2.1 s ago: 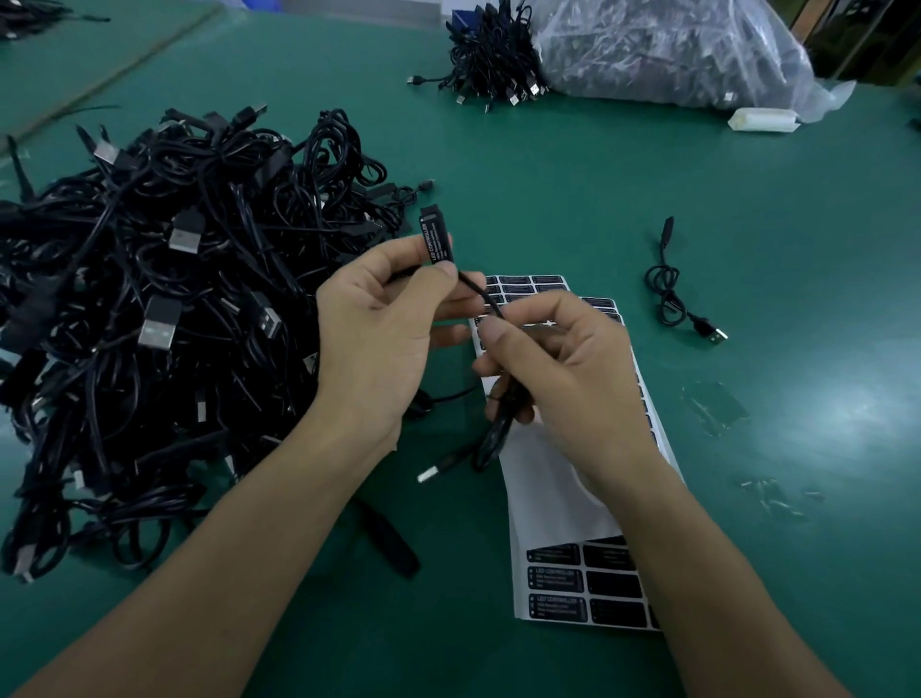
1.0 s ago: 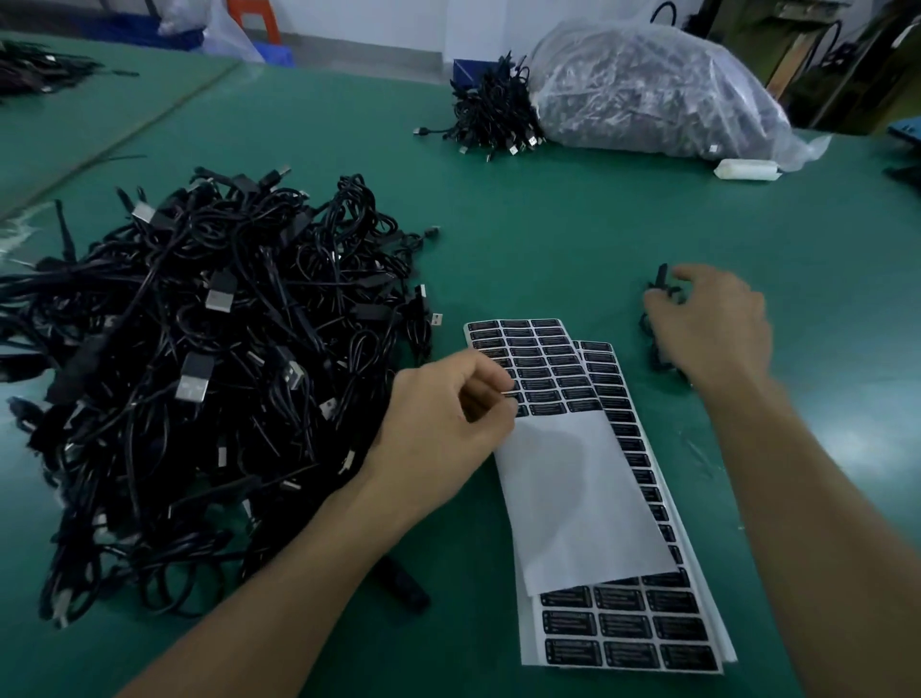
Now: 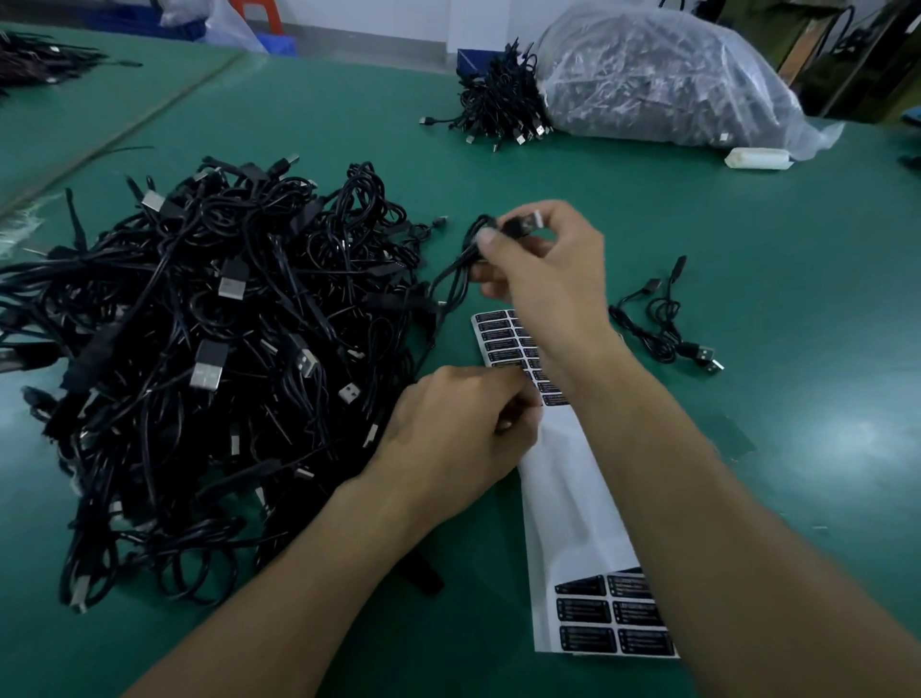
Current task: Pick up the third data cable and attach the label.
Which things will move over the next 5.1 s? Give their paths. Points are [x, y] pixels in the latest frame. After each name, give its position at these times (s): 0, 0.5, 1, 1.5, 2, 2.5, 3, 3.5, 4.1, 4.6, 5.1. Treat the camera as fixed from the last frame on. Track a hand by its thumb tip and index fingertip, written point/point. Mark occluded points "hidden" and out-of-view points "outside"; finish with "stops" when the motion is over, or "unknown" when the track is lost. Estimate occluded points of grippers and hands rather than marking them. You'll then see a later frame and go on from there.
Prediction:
black bundled USB cable: [468, 259] [567, 302] [481, 428] [493, 447] [487, 477] [458, 515] [454, 515] [452, 514] [455, 510] stops
half-used sheet of black labels: [558, 446] [558, 446] [558, 446] [568, 437] [561, 410] [529, 423] [517, 439] [517, 443] [514, 454] stops
left hand: [535, 402]/[536, 404] [491, 291]/[499, 282] [381, 252]/[428, 295] [472, 303]/[510, 333] [503, 361]/[507, 359] [515, 376]/[529, 351] [538, 376]/[530, 367] [522, 373]/[529, 380] [512, 362]/[523, 368] [513, 361]/[521, 366] [505, 343]/[524, 350]
right hand: [485, 237]/[502, 227] [586, 311]/[622, 323] [571, 378]/[585, 415] [548, 404]/[597, 384] [575, 334]/[571, 364] [547, 371]/[546, 336] [541, 374]/[551, 351] [538, 377]/[560, 364] [518, 386]/[545, 374] [506, 376]/[526, 375] [528, 361]/[531, 373]

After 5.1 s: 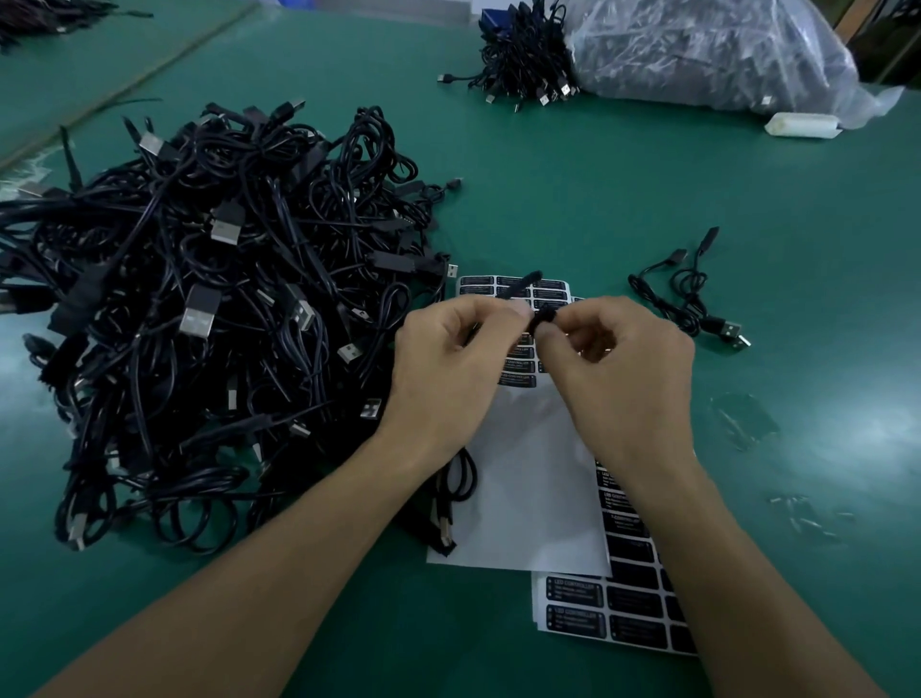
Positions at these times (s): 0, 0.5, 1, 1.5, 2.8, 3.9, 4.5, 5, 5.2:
black bundled USB cable: [458, 472] [477, 438] [476, 459] [473, 471] [473, 469] [473, 474] stops
left hand: [517, 304]/[536, 313] [483, 283]/[480, 269] [528, 319]/[536, 300] [532, 331]/[543, 335] [540, 338]/[551, 323] [545, 347]/[545, 336] [539, 341]/[548, 329] [535, 337]/[563, 325] [536, 340]/[565, 328]
right hand: [540, 326]/[542, 338] [565, 301]/[585, 313] [572, 291]/[606, 261] [569, 292]/[600, 262] [563, 308]/[556, 321] [559, 308]/[555, 322] [557, 313]/[553, 325] [566, 310]/[558, 330] [566, 312]/[558, 332]

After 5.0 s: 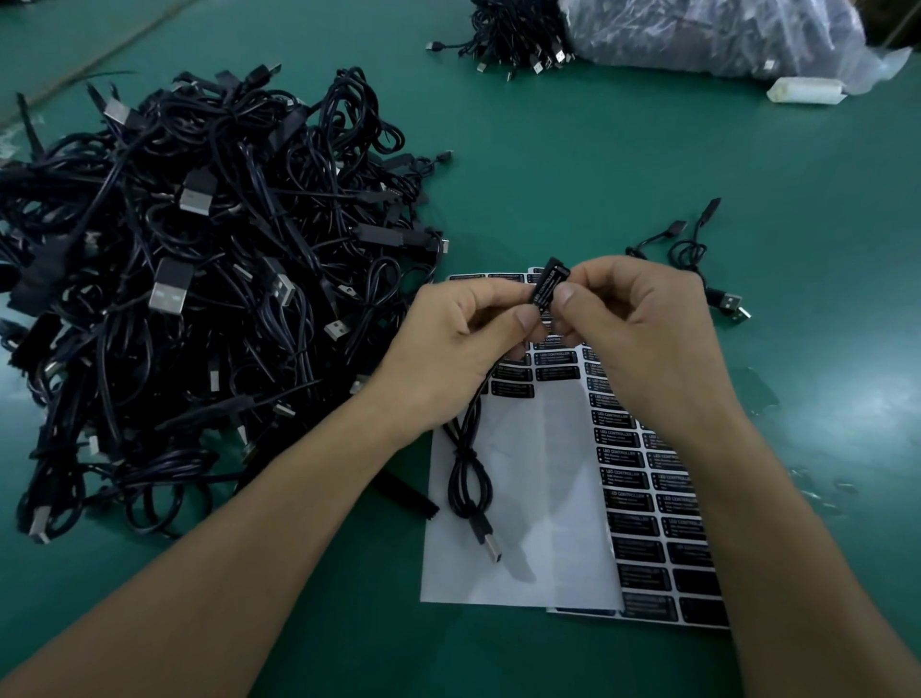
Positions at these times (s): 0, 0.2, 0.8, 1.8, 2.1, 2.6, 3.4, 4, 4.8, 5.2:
left hand: [528, 311]/[557, 298] [530, 314]/[559, 301] [527, 319]/[550, 298] [519, 313]/[539, 304] [521, 311]/[541, 304] [527, 319]/[550, 301] [530, 320]/[551, 295] [528, 321]/[550, 304] stops
right hand: [560, 282]/[552, 303] [561, 284]/[552, 305] [554, 285]/[551, 304] [539, 289]/[544, 295] [554, 283]/[557, 300] [559, 291]/[556, 310] [558, 289]/[557, 304] [554, 288]/[555, 308] [540, 286]/[559, 298] [541, 285]/[574, 256]

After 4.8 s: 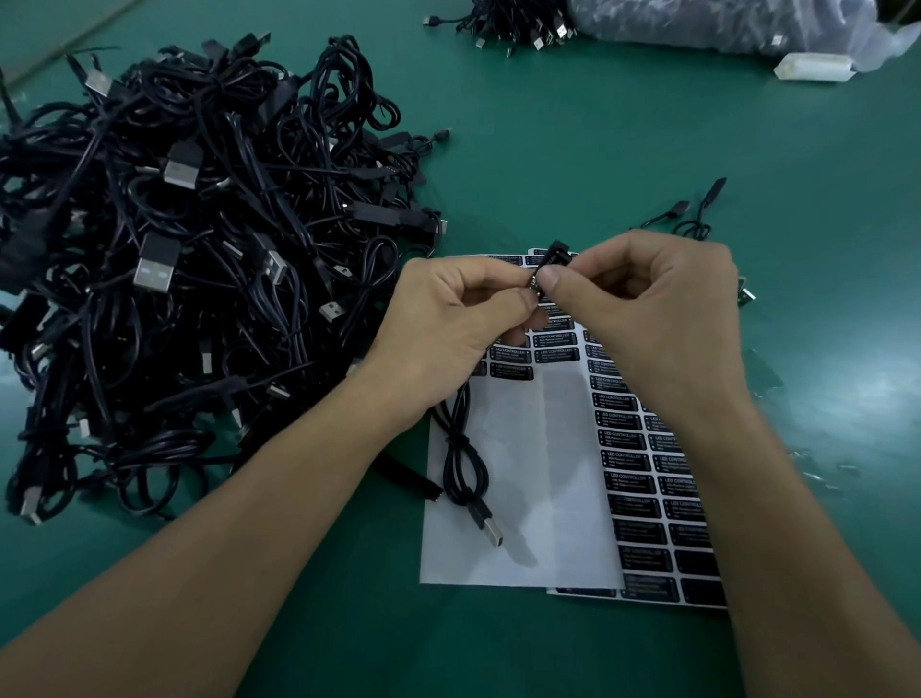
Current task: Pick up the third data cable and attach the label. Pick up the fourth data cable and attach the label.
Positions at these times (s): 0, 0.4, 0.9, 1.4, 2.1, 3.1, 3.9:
black bundled USB cable: [459, 442] [459, 440] [457, 441] [501, 365] [714, 242] stops
half-used sheet of black labels: [518, 407] [518, 407] [518, 407] [518, 407] [538, 379] [544, 361] [531, 343]
left hand: [522, 300]/[543, 286] [525, 300]/[546, 289] [543, 274]/[545, 285] [433, 170]/[440, 200] [589, 430]/[577, 321] [561, 339]/[535, 316] [558, 313]/[536, 311]
right hand: [540, 264]/[560, 276] [542, 263]/[576, 233] [587, 223]/[550, 260] [473, 316]/[460, 322] [542, 204]/[532, 221] [570, 323]/[570, 308] [550, 324]/[550, 287]

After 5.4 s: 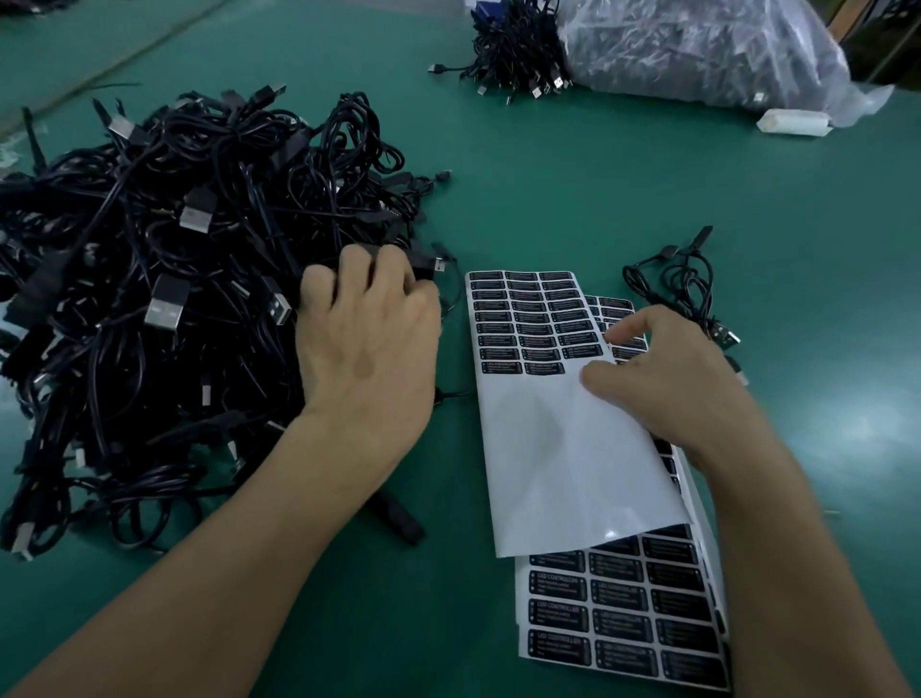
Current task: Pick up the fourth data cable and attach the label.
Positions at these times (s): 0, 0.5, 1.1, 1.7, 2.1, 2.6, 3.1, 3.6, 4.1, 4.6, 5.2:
black bundled USB cable: hidden [474, 268] [485, 293] [466, 298] [436, 282] [434, 283] [438, 284] [438, 281] [442, 284] [463, 298] [491, 249]
half-used sheet of black labels: [554, 403] [552, 388] [537, 398] [526, 398] [538, 396] [527, 413] stops
left hand: [426, 322]/[418, 311] [471, 279]/[467, 278] [535, 364]/[489, 346] [517, 350]/[464, 336] [489, 323]/[449, 324] [491, 321]/[447, 319] [514, 309]/[456, 323] [502, 326]/[457, 312] [502, 330]/[462, 316] [530, 302]/[475, 344] [471, 253]/[437, 335]
right hand: [584, 367]/[602, 338] [561, 357]/[595, 290] [547, 368]/[549, 324] [536, 360]/[540, 325] [572, 365]/[581, 332] [503, 343]/[544, 345] [510, 341]/[510, 363] [527, 319]/[520, 334] [520, 314]/[518, 325] [560, 290]/[567, 316] [569, 280]/[629, 228]

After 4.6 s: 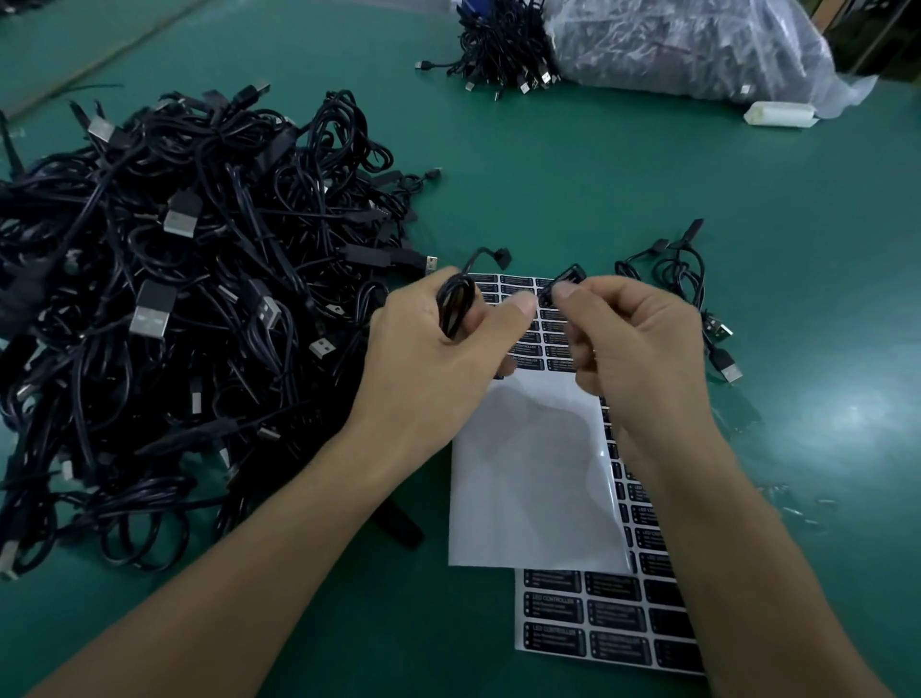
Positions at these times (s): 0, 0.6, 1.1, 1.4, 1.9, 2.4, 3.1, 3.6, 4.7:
black bundled USB cable: [456, 298] [483, 248] [431, 398] [392, 413] [401, 471] [430, 477] [435, 469] stops
left hand: [524, 300]/[469, 344] [463, 252]/[431, 336] [472, 249]/[568, 396] [533, 285]/[553, 341] [538, 316]/[549, 349] [513, 333]/[517, 346] [507, 325]/[514, 319] [503, 313]/[503, 311] [502, 306]/[508, 319]
right hand: [553, 287]/[561, 313] [563, 277]/[621, 223] [573, 289]/[612, 201] [545, 297]/[583, 211] [543, 296]/[569, 226] [541, 292]/[579, 248] [531, 302]/[520, 316] [518, 309]/[510, 314] [528, 297]/[519, 306]

